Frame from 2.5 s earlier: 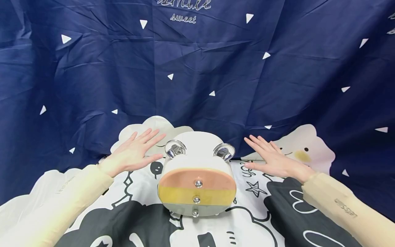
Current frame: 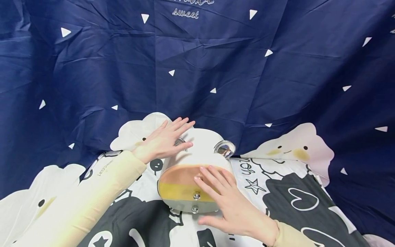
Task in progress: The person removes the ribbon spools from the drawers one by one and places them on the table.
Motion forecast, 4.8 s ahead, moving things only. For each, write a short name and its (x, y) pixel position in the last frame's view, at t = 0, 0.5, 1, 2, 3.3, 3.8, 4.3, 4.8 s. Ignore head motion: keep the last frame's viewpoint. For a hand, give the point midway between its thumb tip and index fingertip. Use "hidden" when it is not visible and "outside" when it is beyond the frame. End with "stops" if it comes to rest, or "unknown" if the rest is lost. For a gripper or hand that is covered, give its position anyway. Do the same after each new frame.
right hand: (201, 198) (199, 190) (198, 186) (197, 184) (198, 184) (199, 183) (199, 185) (199, 188)

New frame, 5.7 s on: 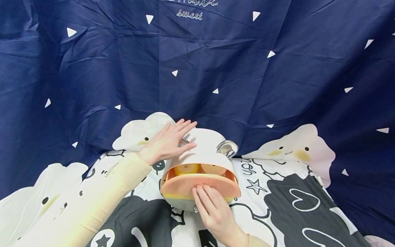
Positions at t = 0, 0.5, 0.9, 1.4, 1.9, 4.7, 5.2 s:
peach drawer with silver knob: (201, 182) (200, 184) (200, 187) (200, 190) (200, 195) (199, 206) (199, 206)
right hand: (201, 195) (202, 200) (201, 204) (200, 210) (201, 217) unknown

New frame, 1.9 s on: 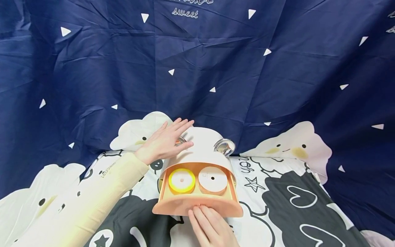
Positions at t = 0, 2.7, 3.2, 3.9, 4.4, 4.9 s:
peach drawer with silver knob: (197, 193) (197, 204) stops

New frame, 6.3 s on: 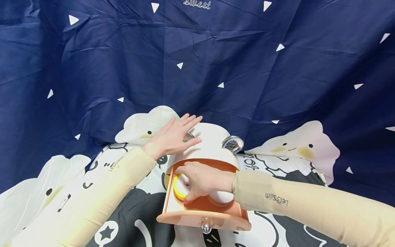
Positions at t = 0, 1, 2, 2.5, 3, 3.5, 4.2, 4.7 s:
yellow ribbon spool: (186, 186) (212, 172) (265, 166) (269, 174) (267, 184) (264, 193) (260, 199) (260, 203)
right hand: (184, 188) (211, 174) (260, 167) (264, 174) (263, 183) (261, 192) (257, 199) (257, 203)

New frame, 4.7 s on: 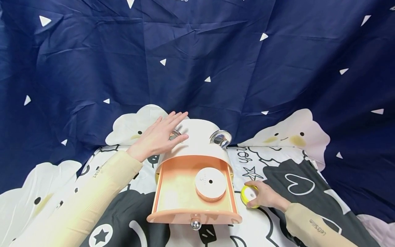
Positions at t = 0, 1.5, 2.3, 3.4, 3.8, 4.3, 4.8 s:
right hand: (250, 195) (249, 198) (251, 186) (238, 163) (230, 165) (215, 172) (207, 178)

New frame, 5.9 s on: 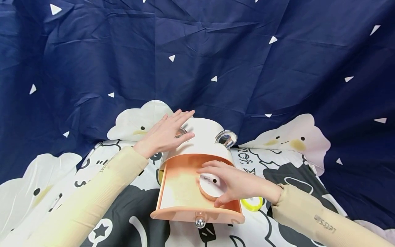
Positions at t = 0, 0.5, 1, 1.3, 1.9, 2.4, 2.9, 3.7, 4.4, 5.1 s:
white spool of cream ribbon: (214, 183) (214, 183) (214, 183) (214, 183) (216, 180) (222, 180) (235, 177) (260, 173) (278, 173) (284, 179)
right hand: (209, 188) (209, 189) (209, 189) (210, 188) (211, 186) (218, 184) (230, 181) (255, 175) (271, 174) (280, 180)

